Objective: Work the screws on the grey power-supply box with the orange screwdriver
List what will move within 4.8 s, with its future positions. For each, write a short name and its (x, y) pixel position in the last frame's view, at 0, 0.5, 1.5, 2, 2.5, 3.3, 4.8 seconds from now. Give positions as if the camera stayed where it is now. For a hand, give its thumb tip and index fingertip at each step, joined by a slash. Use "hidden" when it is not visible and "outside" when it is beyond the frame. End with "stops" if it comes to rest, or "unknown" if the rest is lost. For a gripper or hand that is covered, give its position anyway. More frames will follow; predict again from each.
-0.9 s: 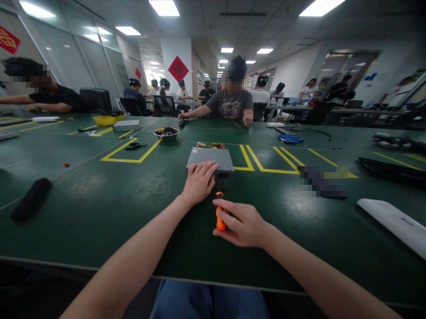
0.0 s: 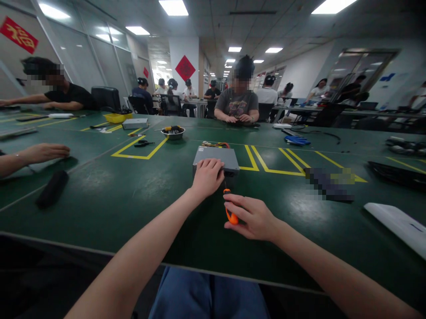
orange and black screwdriver: (230, 203) (235, 200) (229, 203) (231, 204) (229, 204) (246, 201) (243, 205)
right hand: (228, 226)/(225, 210) (234, 221)/(229, 203) (226, 228)/(226, 207) (227, 227)/(228, 207) (225, 229)/(226, 208) (245, 217)/(240, 203) (242, 227)/(241, 207)

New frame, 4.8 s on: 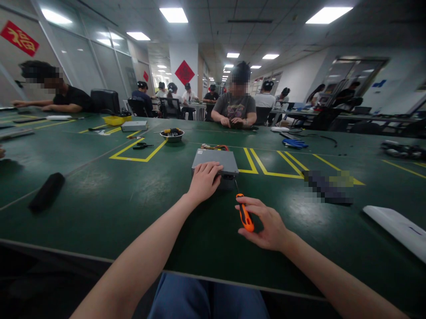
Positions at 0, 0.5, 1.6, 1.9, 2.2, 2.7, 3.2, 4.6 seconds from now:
orange and black screwdriver: (243, 208) (241, 209) (243, 207) (243, 208) (241, 208) (242, 207) (239, 208) (228, 204)
right hand: (242, 231)/(241, 210) (240, 232)/(239, 212) (245, 231)/(236, 214) (241, 229)/(241, 214) (242, 228)/(239, 213) (241, 228)/(240, 213) (240, 230)/(232, 214) (227, 228)/(218, 207)

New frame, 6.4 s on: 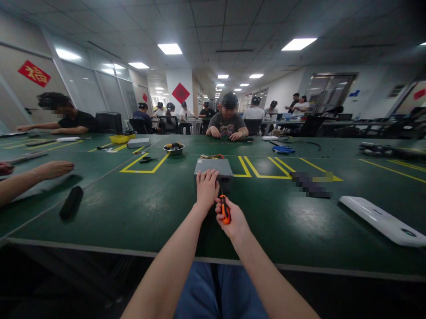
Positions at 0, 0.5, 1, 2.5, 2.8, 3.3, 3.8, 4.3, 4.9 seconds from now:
orange and black screwdriver: hidden (224, 206) (225, 207) (237, 207) stops

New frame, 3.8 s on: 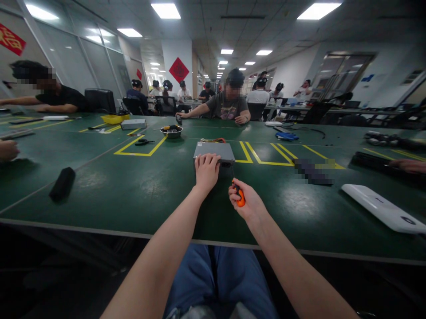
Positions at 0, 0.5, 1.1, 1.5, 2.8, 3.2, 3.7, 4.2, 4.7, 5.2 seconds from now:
orange and black screwdriver: (238, 191) (241, 191) (240, 190) (236, 190) (236, 192) (228, 193) stops
right hand: (235, 179)/(236, 181) (237, 182)/(237, 182) (239, 182)/(234, 181) (236, 182)/(232, 181) (235, 184)/(229, 184) (226, 183)/(221, 186) (227, 182)/(222, 184) stops

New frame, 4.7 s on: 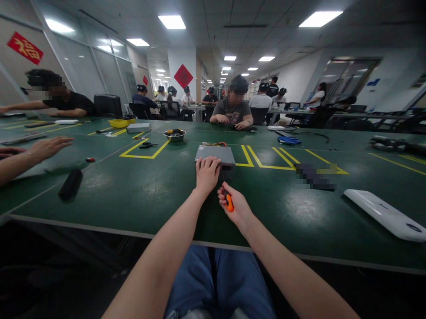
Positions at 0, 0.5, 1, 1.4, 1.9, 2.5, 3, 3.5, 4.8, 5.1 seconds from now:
orange and black screwdriver: (228, 197) (226, 196) (227, 195) (226, 195) (224, 194) (226, 195) (228, 195) (230, 195) (242, 195) (240, 195)
right hand: (222, 183)/(222, 187) (223, 184)/(222, 187) (224, 184)/(222, 187) (222, 184)/(222, 188) (224, 183)/(220, 187) (221, 182)/(221, 188) (222, 183)/(224, 187) (223, 184)/(224, 188) (239, 184)/(234, 189) (238, 184)/(234, 189)

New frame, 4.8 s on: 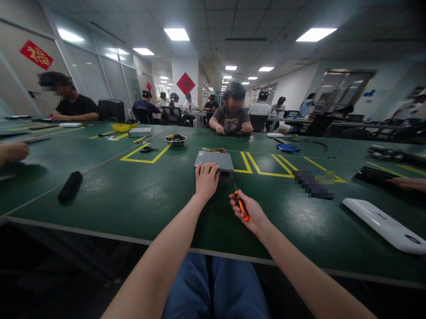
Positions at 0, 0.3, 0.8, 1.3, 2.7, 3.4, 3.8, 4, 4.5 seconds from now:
orange and black screwdriver: (240, 202) (239, 202) (236, 201) (236, 201) (236, 200) (236, 202) (234, 202) (234, 202) (227, 203)
right hand: (237, 191)/(233, 196) (236, 191)/(233, 195) (236, 191)/(231, 193) (235, 191)/(228, 192) (235, 191)/(231, 193) (233, 192)/(231, 193) (233, 192)/(229, 194) (232, 193)/(227, 196) (225, 192)/(219, 196)

